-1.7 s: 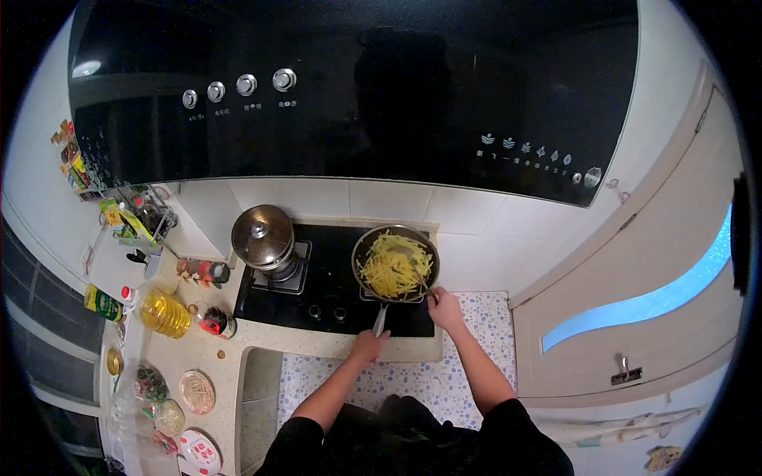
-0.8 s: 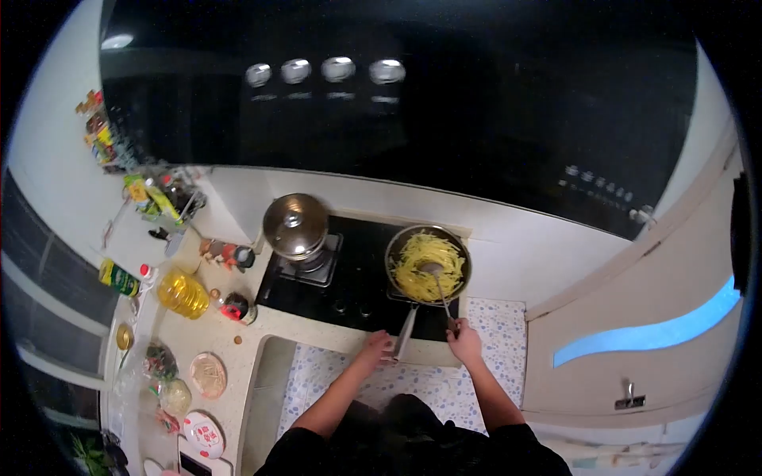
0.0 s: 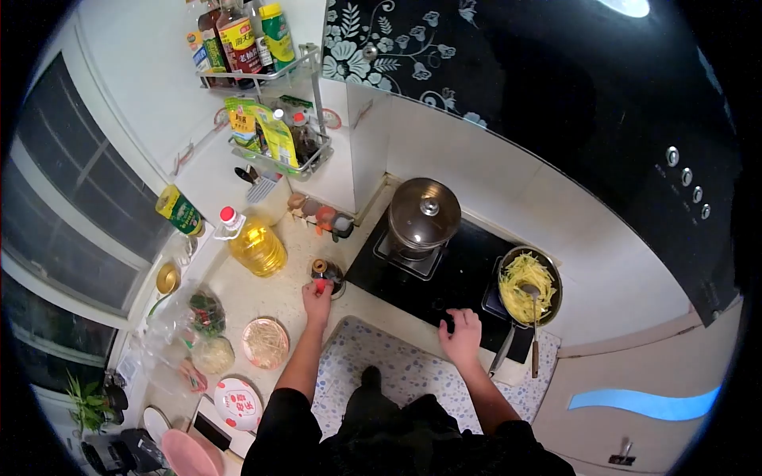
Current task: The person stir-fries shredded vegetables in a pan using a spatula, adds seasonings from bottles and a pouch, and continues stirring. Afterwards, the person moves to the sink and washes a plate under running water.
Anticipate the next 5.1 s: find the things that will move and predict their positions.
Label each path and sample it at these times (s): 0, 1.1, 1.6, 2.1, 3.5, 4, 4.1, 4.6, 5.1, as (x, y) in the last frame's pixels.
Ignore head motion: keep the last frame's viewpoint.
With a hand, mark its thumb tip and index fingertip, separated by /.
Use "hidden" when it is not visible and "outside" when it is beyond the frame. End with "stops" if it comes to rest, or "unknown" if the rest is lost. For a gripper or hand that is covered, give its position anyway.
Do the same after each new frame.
metal ladle with wooden handle: (535, 321) (575, 330) (583, 338) (586, 335) (560, 318) (586, 311) (588, 312) (566, 313) (570, 325)
dark sauce bottle with red handle: (326, 278) (543, 311) (543, 301) (536, 295) (479, 315) (480, 314) (481, 315) (442, 323) (348, 297)
left hand: (328, 284)/(326, 284) (553, 294)/(532, 297) (552, 296)/(531, 295) (547, 296)/(528, 294) (480, 298)/(464, 312) (482, 294)/(467, 311) (482, 295)/(467, 312) (428, 311)/(424, 329) (338, 296)/(341, 288)
right hand: (445, 322)/(452, 312) (560, 351)/(549, 355) (567, 358)/(556, 360) (569, 354)/(558, 357) (558, 337)/(548, 340) (578, 322)/(573, 330) (578, 325)/(572, 333) (556, 328)/(558, 330) (567, 355)/(569, 358)

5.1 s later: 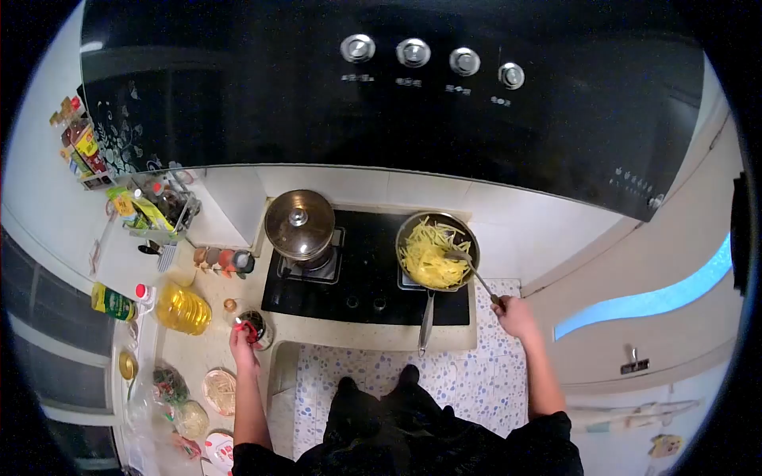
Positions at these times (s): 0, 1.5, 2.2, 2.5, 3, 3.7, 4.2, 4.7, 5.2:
frying pan with shredded potatoes: (437, 251) (439, 251) (435, 272) (437, 240) (430, 251) (437, 250) (436, 250) (433, 251) (424, 251)
metal ladle with wooden handle: (479, 277) (462, 260) (474, 297) (473, 283) (475, 299) (451, 259) (470, 285) (450, 281) (450, 287)
dark sauce bottle with red handle: (252, 327) (239, 313) stops
left hand: (245, 329)/(246, 321) (431, 325)/(431, 331) (412, 345)/(402, 353) (420, 318)/(410, 326) (411, 325)/(404, 333) (423, 320)/(415, 330) (424, 321)/(418, 325) (422, 321)/(415, 319) (359, 356)/(357, 343)
right hand: (494, 306)/(499, 308) (472, 283)/(476, 280) (492, 327)/(496, 320) (493, 321)/(497, 312) (489, 330)/(494, 324) (460, 285)/(466, 281) (490, 310)/(493, 307) (462, 310)/(468, 307) (449, 324)/(458, 317)

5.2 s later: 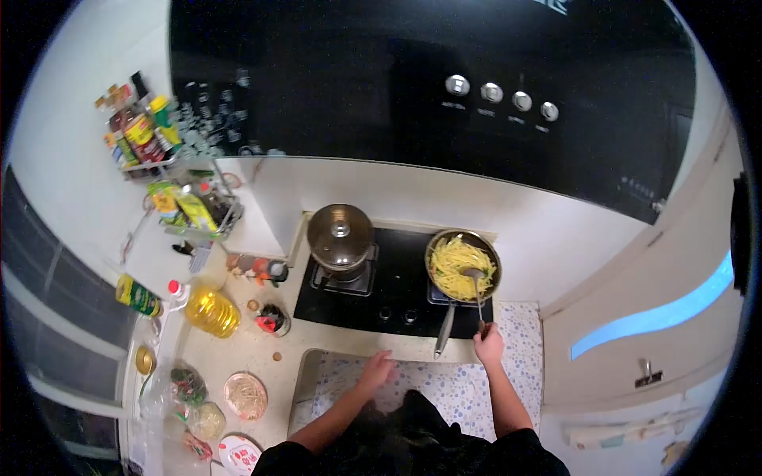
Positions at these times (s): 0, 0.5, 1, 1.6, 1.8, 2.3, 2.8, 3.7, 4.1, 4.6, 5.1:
metal ladle with wooden handle: (479, 300) (475, 300) (473, 307) (473, 307) (473, 307) (473, 307) (473, 307) (473, 307) (473, 307) (480, 297) (500, 288)
glass bottle with black neck and white label: (146, 101) (146, 101) (146, 101) (146, 101) (151, 95) (99, 74) (108, 211) (371, 328) (452, 315) (438, 272) (436, 260)
left hand: (393, 362)/(391, 351) (349, 383)/(347, 370) (263, 364)/(247, 348) (153, 179)/(138, 152) (156, 175)/(142, 151) (160, 174)/(142, 151) (133, 236)/(109, 212) (360, 368)/(358, 334) (454, 353)/(444, 322) (452, 300)/(434, 275) (443, 285)/(428, 259)
right hand: (478, 333)/(487, 327) (473, 322)/(479, 319) (311, 310)/(314, 306) (137, 77)/(140, 63) (138, 84)/(134, 70) (98, 38)/(100, 22) (61, 183)/(57, 163) (399, 277)/(401, 279) (510, 266)/(500, 282) (477, 330)/(486, 327) (513, 308)/(501, 308)

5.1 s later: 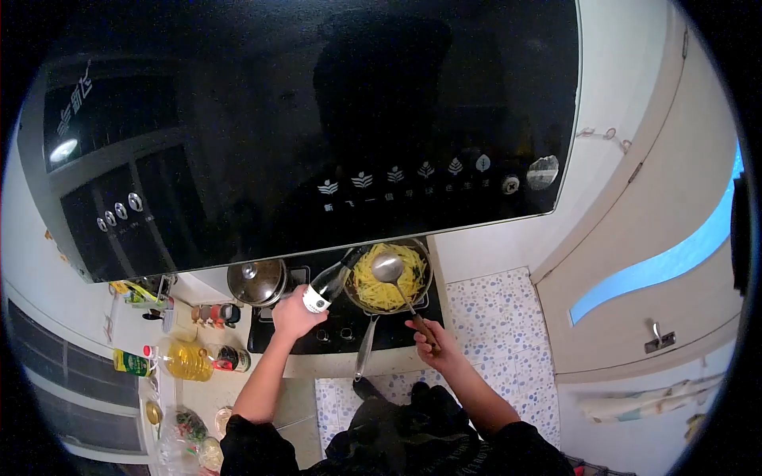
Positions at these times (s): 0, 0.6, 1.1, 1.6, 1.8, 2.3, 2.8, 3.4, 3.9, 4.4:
metal ladle with wooden handle: (406, 300) (402, 302) (404, 303) (406, 305) (406, 309) (394, 297) (417, 285) (405, 306) (399, 281) (402, 304)
glass bottle with black neck and white label: (330, 283) (333, 284) (333, 286) (328, 282) (314, 282) (292, 303) (290, 308) (297, 310) (303, 309) (328, 302)
left hand: (326, 315)/(308, 290) (322, 314)/(308, 287) (319, 314)/(307, 288) (321, 312)/(305, 285) (320, 310)/(300, 287) (305, 335)/(292, 318) (303, 343)/(289, 324) (311, 347)/(298, 328) (314, 344)/(298, 324) (326, 335)/(306, 313)
right hand: (425, 321)/(410, 324) (423, 323)/(406, 328) (423, 325)/(406, 329) (424, 327)/(408, 332) (425, 329)/(411, 335) (407, 311)/(397, 320) (427, 301)/(419, 308) (420, 321)/(411, 331) (411, 315)/(418, 311) (423, 322)/(408, 328)

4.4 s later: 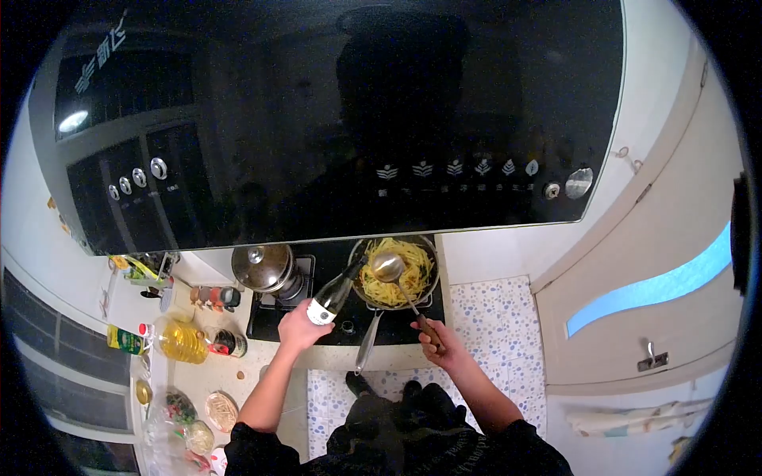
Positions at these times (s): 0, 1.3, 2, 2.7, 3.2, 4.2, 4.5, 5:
metal ladle with wooden handle: (410, 301) (405, 298) (411, 292) (404, 295) (382, 302) (386, 305) (409, 312) (422, 310)
glass bottle with black neck and white label: (335, 293) (339, 286) (313, 278) (234, 374) (200, 380) (208, 371) stops
left hand: (332, 326)/(312, 303) (326, 315)/(312, 291) (325, 304)/(308, 284) (260, 379)/(240, 375) (215, 379)/(202, 379) (225, 375)/(209, 379) (323, 373)/(320, 359) (379, 342)/(379, 347)
right hand: (429, 320)/(414, 325) (424, 319)/(409, 325) (417, 326)/(420, 324) (413, 324)/(407, 327) (388, 325)/(384, 327) (400, 346)/(401, 345) (434, 345)/(438, 336) (450, 328)/(451, 324)

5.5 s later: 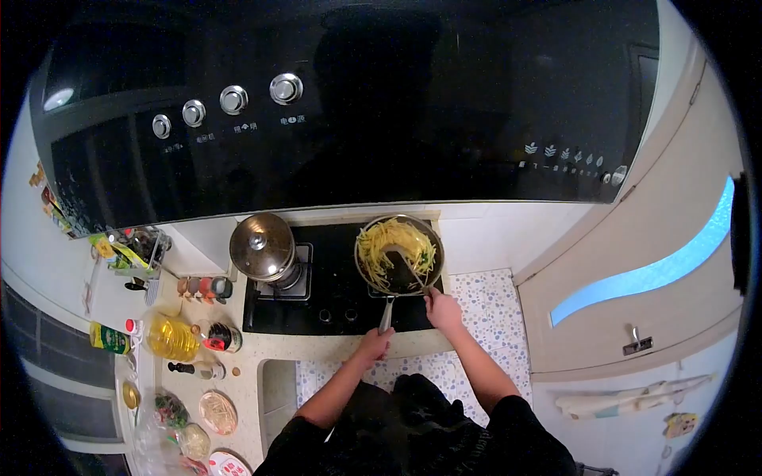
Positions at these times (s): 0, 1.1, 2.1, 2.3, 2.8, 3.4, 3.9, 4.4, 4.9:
metal ladle with wooden handle: (413, 273) (443, 292) (453, 297) (452, 297) (453, 301) (463, 301) (443, 290) (414, 270) (433, 295)
left hand: (392, 329)/(390, 335) (387, 350)/(379, 356) (394, 356)/(386, 362) (397, 337)/(393, 343) (387, 346)/(379, 353) (397, 346)/(390, 350) (394, 335)/(387, 339) (398, 330)/(390, 339) (398, 329)/(390, 340)
right hand: (428, 297)/(431, 292) (468, 328)/(468, 317) (479, 332)/(478, 323) (478, 329)/(477, 320) (477, 330)/(476, 322) (484, 331)/(484, 323) (465, 310)/(465, 304) (426, 291)/(428, 285) (459, 311)/(456, 304)

